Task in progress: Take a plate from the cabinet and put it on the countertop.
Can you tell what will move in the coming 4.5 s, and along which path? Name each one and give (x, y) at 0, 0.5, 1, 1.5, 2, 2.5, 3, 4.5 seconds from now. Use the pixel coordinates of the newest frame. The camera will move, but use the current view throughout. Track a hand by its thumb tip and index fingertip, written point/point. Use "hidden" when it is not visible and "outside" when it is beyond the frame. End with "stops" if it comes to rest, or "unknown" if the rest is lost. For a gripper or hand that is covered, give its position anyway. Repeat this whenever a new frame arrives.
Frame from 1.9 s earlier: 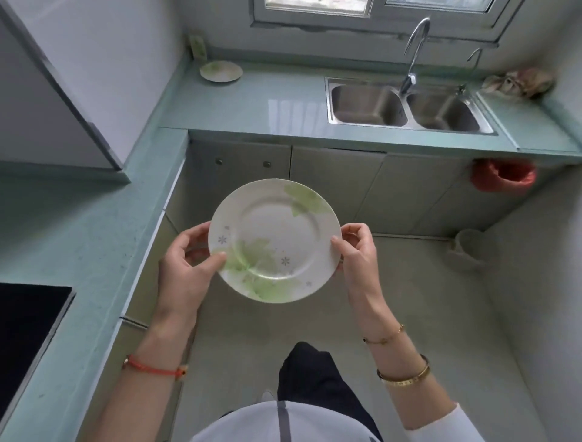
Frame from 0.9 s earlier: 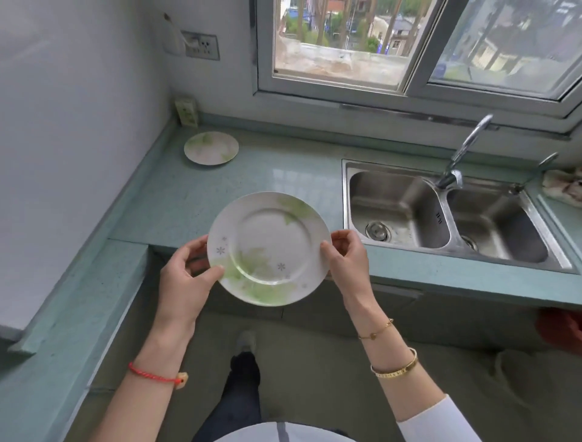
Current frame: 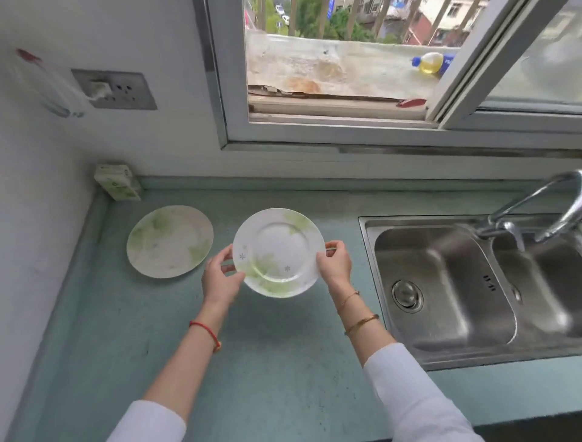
white plate with green leaf pattern: (278, 252) (279, 237) (281, 235) (281, 237) (281, 237) (281, 237) hidden hidden
left hand: (241, 275)/(234, 246) (248, 255)/(241, 231) (251, 253)/(243, 230) (228, 261)/(222, 245) (193, 398)/(177, 375) outside unknown
right hand: (322, 255)/(324, 247) (316, 243)/(318, 234) (314, 241)/(318, 233) (303, 245)/(301, 240) (292, 327)/(283, 314) outside unknown

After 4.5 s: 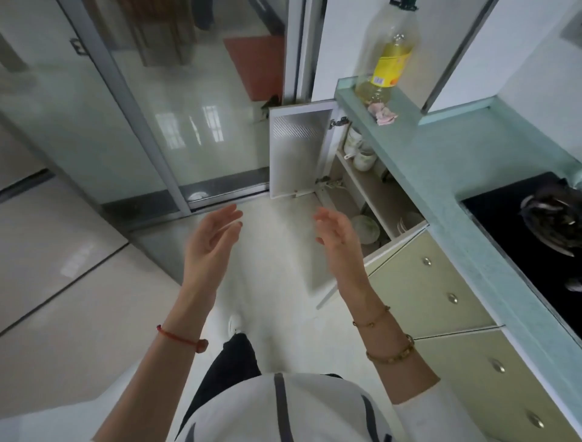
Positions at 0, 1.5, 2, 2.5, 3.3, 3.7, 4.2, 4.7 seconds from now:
white plate with green leaf pattern: (365, 229) (365, 229) (365, 229) (363, 228) (361, 228) (349, 218) (336, 192) (358, 140)
left hand: (236, 227)/(238, 209) (352, 140)/(358, 137) (351, 197)/(354, 196) (354, 219)/(358, 217) (348, 220)/(354, 219) (335, 209)/(341, 204) (317, 183)/(326, 177) (341, 127)/(356, 118)
right hand: (320, 224)/(317, 212) (371, 182)/(372, 183) (363, 225)/(361, 227) (367, 242)/(369, 244) (368, 240)/(372, 241) (356, 231)/(363, 230) (344, 206)/(352, 205) (364, 164)/(373, 160)

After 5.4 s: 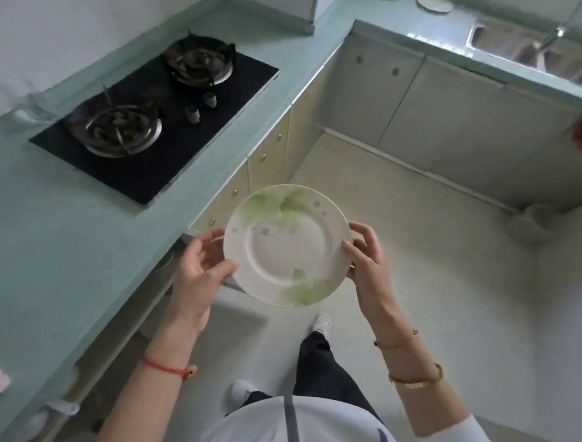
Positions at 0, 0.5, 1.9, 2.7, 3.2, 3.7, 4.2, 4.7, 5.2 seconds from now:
white plate with green leaf pattern: (287, 245) (402, 150) outside outside outside (373, 6) stops
left hand: (238, 263)/(226, 232) (357, 157)/(354, 132) outside outside outside (359, 7)/(357, 1) (360, 2)/outside outside (392, 2)/outside
right hand: (343, 244)/(340, 227) (448, 154)/(449, 141) outside outside outside (393, 8)/(391, 8) (394, 4)/(393, 7) outside outside

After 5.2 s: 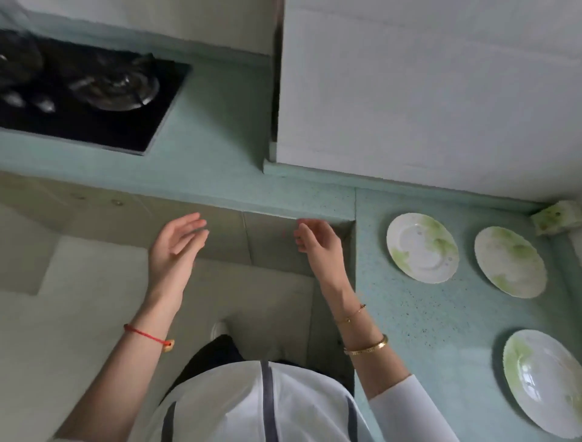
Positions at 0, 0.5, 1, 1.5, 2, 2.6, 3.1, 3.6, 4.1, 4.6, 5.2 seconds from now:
white plate with green leaf pattern: hidden hidden hidden hidden (24, 192) (24, 192) (24, 192) (24, 192) (24, 192) (28, 194) (13, 197)
left hand: (206, 234)/(201, 217) outside outside outside outside outside outside outside outside (12, 196)/(15, 190) outside
right hand: (301, 227)/(296, 226) (19, 279)/(18, 280) outside outside outside outside outside outside (11, 201)/(16, 203) (43, 199)/(49, 199) (34, 201)/(38, 200)

